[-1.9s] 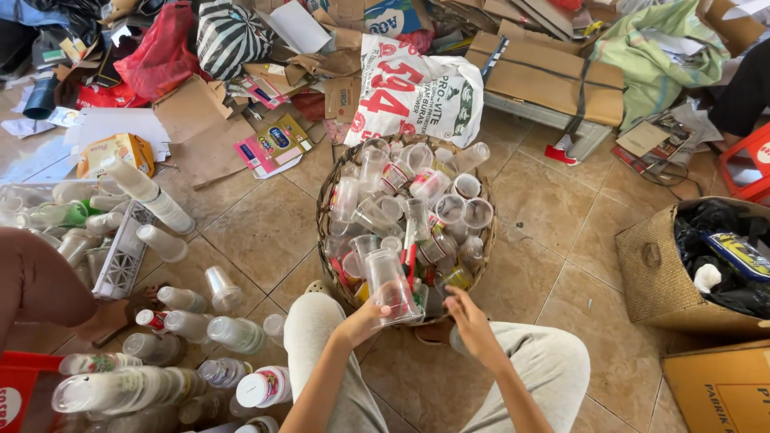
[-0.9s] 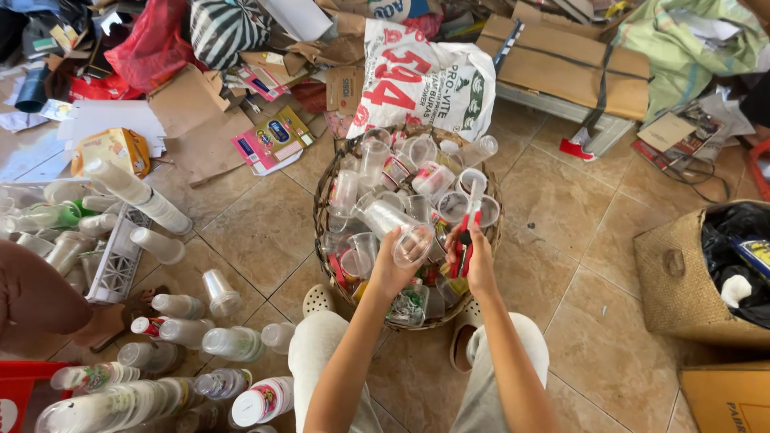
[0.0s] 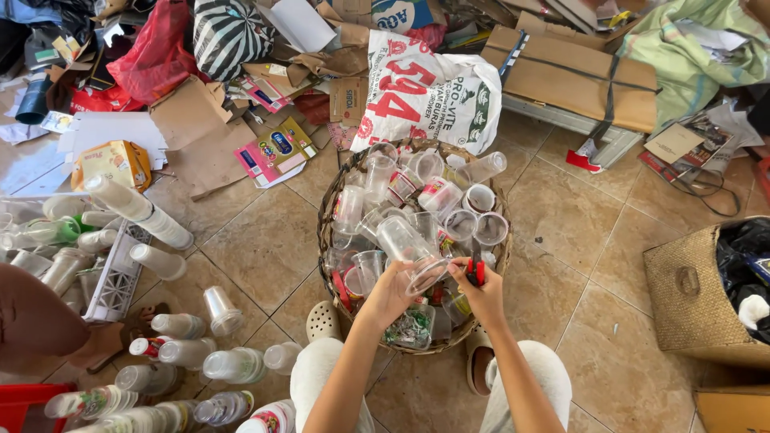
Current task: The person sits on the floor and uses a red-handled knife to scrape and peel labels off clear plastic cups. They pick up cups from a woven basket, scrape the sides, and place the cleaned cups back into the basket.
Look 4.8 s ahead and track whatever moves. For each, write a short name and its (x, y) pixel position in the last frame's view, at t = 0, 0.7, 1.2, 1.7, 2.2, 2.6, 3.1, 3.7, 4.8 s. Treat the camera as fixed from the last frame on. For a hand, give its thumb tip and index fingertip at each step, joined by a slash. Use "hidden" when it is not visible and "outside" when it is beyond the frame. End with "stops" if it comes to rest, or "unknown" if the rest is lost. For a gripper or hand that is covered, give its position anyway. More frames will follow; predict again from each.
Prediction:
clear plastic cup: (411, 253) (395, 246) (395, 257) (369, 255) (373, 253) (380, 256) (405, 262) (398, 260) (362, 247)
red-handled knife: (475, 266) (457, 259) (461, 257) (418, 270) (453, 251) (440, 260) (471, 243) (444, 266) (424, 277)
left hand: (408, 257)/(431, 255) (384, 244)/(411, 249) (377, 244)/(403, 252) (342, 238)/(378, 239) (345, 237)/(381, 241) (358, 237)/(387, 247) (392, 247)/(410, 261) (380, 238)/(398, 249) (404, 257)/(341, 226)
right hand: (447, 268)/(453, 265) (427, 276)/(434, 262) (430, 269)/(437, 251) (418, 283)/(411, 259) (443, 262)/(439, 242) (430, 273)/(426, 258) (466, 249)/(466, 236) (434, 278)/(432, 260) (425, 282)/(419, 260)

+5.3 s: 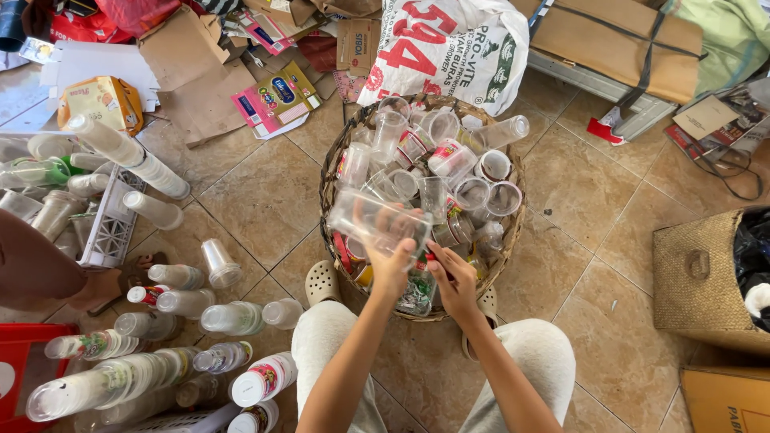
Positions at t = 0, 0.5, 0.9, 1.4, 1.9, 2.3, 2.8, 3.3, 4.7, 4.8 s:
clear plastic cup: (379, 224) (378, 220) (391, 222) (386, 220) (398, 224) (387, 212) (378, 206) (371, 215) (375, 219) (376, 219)
red-handled knife: (433, 257) (424, 255) (429, 250) (424, 250) (446, 237) (462, 241) (449, 241) (418, 255) (428, 264) (429, 266)
left hand: (421, 245)/(360, 199) (384, 224)/(378, 206) (414, 232)/(385, 211) (400, 228)/(385, 208) (429, 232)/(389, 213) (387, 216)/(379, 202) (361, 213)/(384, 192) (342, 206)/(388, 198) (347, 208)/(380, 204) (346, 208)/(379, 204)
right hand: (431, 261)/(426, 239) (423, 261)/(420, 239) (427, 255)/(430, 234) (422, 255)/(422, 235) (445, 241)/(449, 219) (470, 240)/(476, 214) (450, 251)/(448, 221) (421, 265)/(407, 246) (430, 273)/(415, 259) (431, 272)/(413, 258)

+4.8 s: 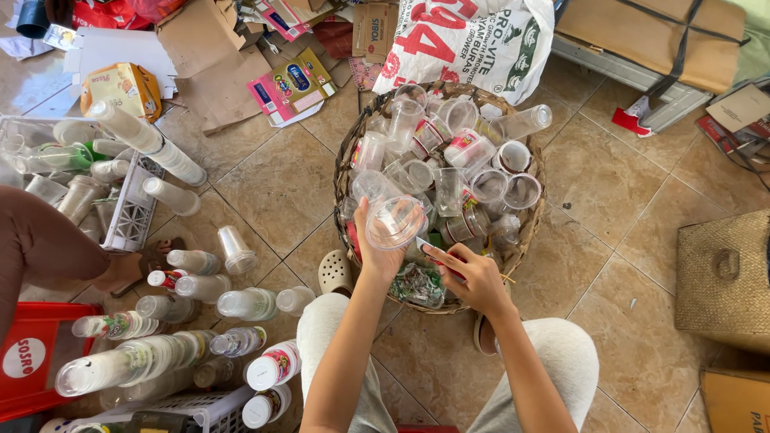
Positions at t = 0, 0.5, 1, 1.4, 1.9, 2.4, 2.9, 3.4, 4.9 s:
clear plastic cup: (387, 210) (389, 211) (401, 217) (409, 218) (408, 221) (415, 220) (410, 215) (409, 211) (408, 207)
red-handled knife: (440, 259) (439, 258) (439, 256) (451, 246) (460, 239) (449, 256) (445, 255) (444, 250) (451, 248)
left hand: (357, 199)/(391, 195) (361, 199)/(394, 198) (372, 200)/(406, 206) (380, 199)/(405, 210) (382, 201)/(407, 213) (388, 200)/(410, 210) (385, 196)/(406, 207) (382, 191)/(419, 196) (391, 198)/(428, 198)
right hand: (442, 265)/(424, 250) (440, 266)/(422, 250) (436, 262)/(425, 240) (443, 254)/(433, 233) (453, 247)/(444, 227) (443, 261)/(433, 245) (437, 260)/(429, 247) (436, 258)/(433, 251) (444, 253)/(435, 239)

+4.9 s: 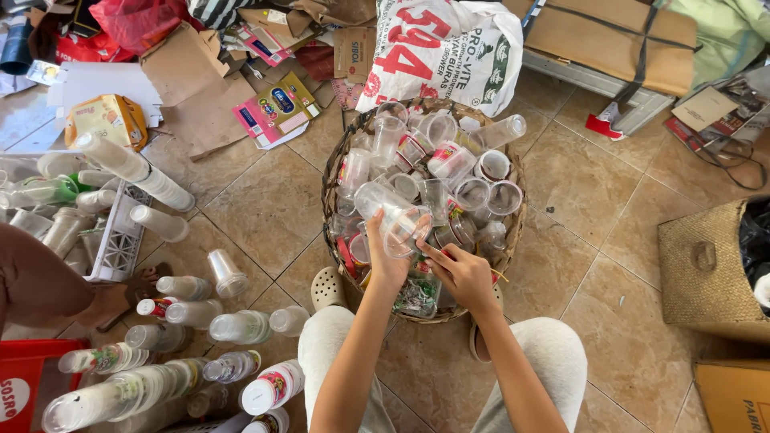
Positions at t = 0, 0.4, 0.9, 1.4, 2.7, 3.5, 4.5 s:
clear plastic cup: (392, 218) (399, 225) (404, 229) (353, 218) (373, 225) (412, 231) (406, 231)
red-handled knife: (436, 254) (448, 249) (459, 243) (434, 270) (434, 250) (472, 241) (439, 248)
left hand: (375, 209)/(412, 209) (375, 211)/(409, 210) (380, 210)/(398, 219) (330, 205)/(348, 213) (349, 205)/(369, 213) (415, 221)/(394, 217) (413, 231)/(421, 221)
right hand: (429, 260)/(420, 246) (438, 252)/(431, 237) (448, 247)/(441, 228) (424, 285)/(417, 260) (430, 256)/(425, 228) (465, 242)/(457, 224) (433, 255)/(426, 233)

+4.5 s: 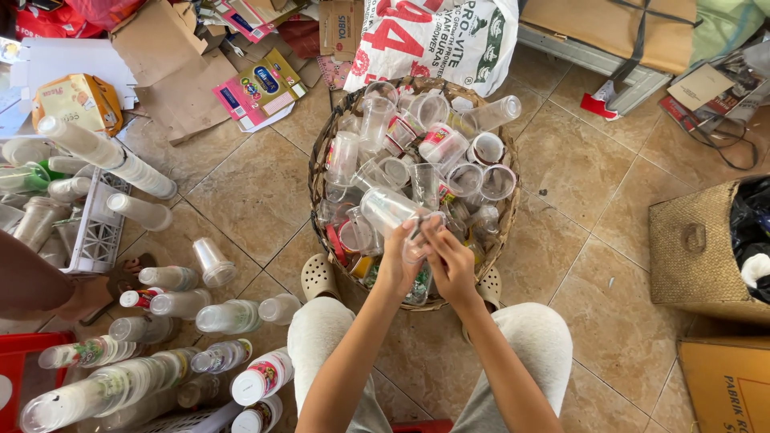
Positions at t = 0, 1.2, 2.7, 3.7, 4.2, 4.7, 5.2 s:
clear plastic cup: (398, 219) (383, 217) (379, 220) (388, 232) (305, 220) (300, 213) (299, 209)
red-handled knife: (433, 238) (435, 242) (435, 252) (442, 247) (430, 269) (426, 275) (426, 277)
left hand: (405, 219)/(413, 208) (423, 228)/(355, 194) (423, 233)/(354, 199) (432, 246)/(362, 206) (348, 219)/(278, 205) (338, 214)/(275, 202) (334, 212)/(278, 201)
right hand: (427, 246)/(419, 222) (438, 247)/(431, 223) (444, 246)/(434, 219) (446, 240)/(443, 214) (416, 252)/(405, 243) (403, 260)/(404, 272) (400, 264)/(404, 275)

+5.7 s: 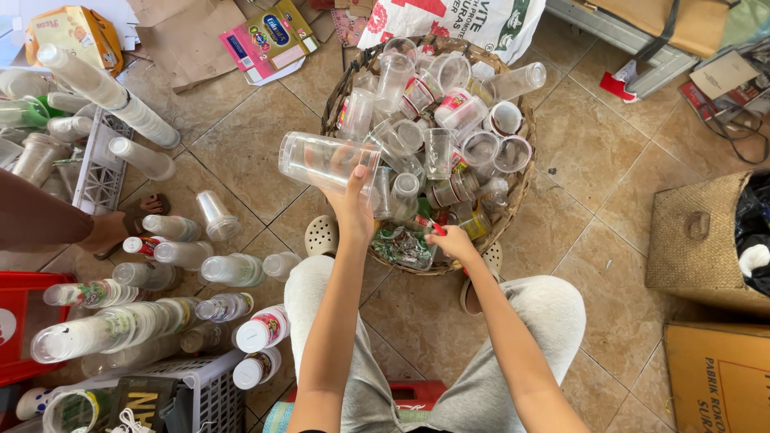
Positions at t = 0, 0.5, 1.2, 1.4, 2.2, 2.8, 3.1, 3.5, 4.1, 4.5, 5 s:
clear plastic cup: (330, 164) (335, 160) (349, 162) (348, 161) (348, 161) (322, 165) (345, 172) (358, 199) (372, 209) stops
red-handled knife: (434, 227) (430, 230) (455, 226) (462, 224) (464, 217) (498, 209) (530, 189) (548, 185) (536, 185) (530, 179) (518, 182)
clear plastic tub of label scraps: (404, 247) (404, 248) (422, 248) (428, 245) (426, 235) (457, 220) (483, 197) (498, 197) (487, 187) stops
left hand: (365, 166)/(305, 152) (371, 162)/(312, 147) (382, 164)/(328, 149) (380, 164)/(328, 149) (383, 163)/(327, 148) (337, 168)/(303, 147) (354, 163)/(318, 161) (376, 192)/(343, 197) (414, 184)/(417, 186) (425, 192)/(435, 193) (441, 206)/(431, 192)
right hand: (426, 239)/(433, 236) (437, 240)/(439, 238) (457, 238)/(461, 233) (466, 235)/(468, 233) (464, 226)/(465, 224) (490, 226)/(491, 216) (516, 208)/(514, 199) (536, 203)/(537, 196) (521, 202)/(522, 196) (518, 196)/(516, 189) (507, 199)/(506, 192)

